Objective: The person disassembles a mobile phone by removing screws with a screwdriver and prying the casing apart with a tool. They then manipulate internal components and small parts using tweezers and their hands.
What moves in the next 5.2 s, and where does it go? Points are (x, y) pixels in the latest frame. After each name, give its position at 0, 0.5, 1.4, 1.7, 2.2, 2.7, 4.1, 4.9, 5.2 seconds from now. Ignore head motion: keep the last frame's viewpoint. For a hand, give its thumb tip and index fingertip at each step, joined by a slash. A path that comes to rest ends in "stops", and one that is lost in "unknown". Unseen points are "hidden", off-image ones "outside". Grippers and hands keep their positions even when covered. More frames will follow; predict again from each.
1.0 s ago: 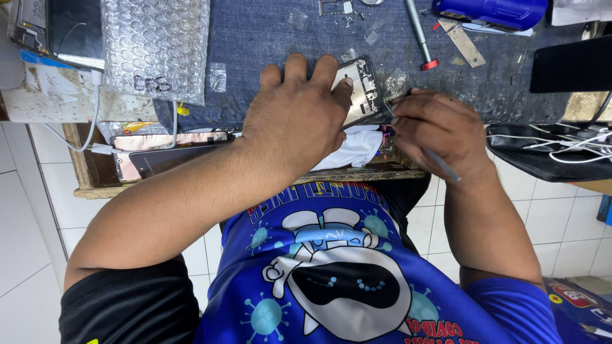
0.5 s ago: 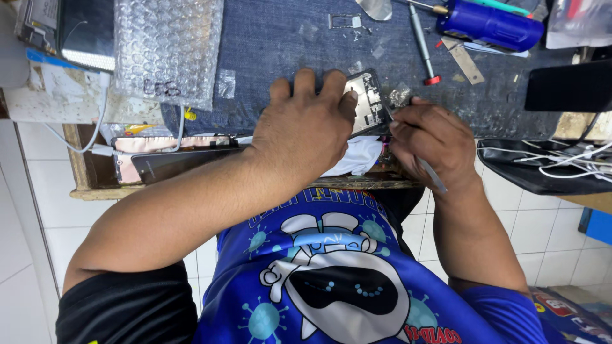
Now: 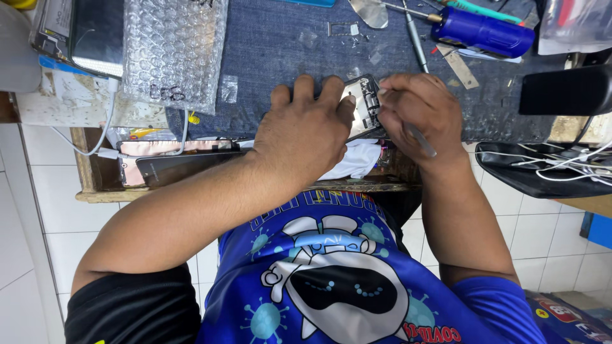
opened phone frame: (358, 109) (354, 110) (345, 109) (339, 124) (358, 138) (329, 102) (325, 96) stops
thin metal pry tool: (409, 127) (417, 115) (454, 138) (454, 141) (471, 149) (438, 179) (401, 159) (384, 119) (371, 95)
left hand: (336, 137)/(338, 102) (336, 147)/(342, 106) (334, 134)/(334, 89) (302, 127)/(336, 101) (333, 157)/(364, 143) (329, 145)/(350, 119) (330, 145)/(342, 116) (329, 145)/(330, 120) (331, 146)/(330, 119)
right hand: (383, 106)/(388, 102) (382, 94)/(389, 93) (413, 111)/(425, 115) (415, 117)/(428, 122) (425, 129)/(437, 132) (396, 158)/(405, 155) (368, 130)/(373, 132) (350, 92)/(352, 92) (342, 76)/(341, 71)

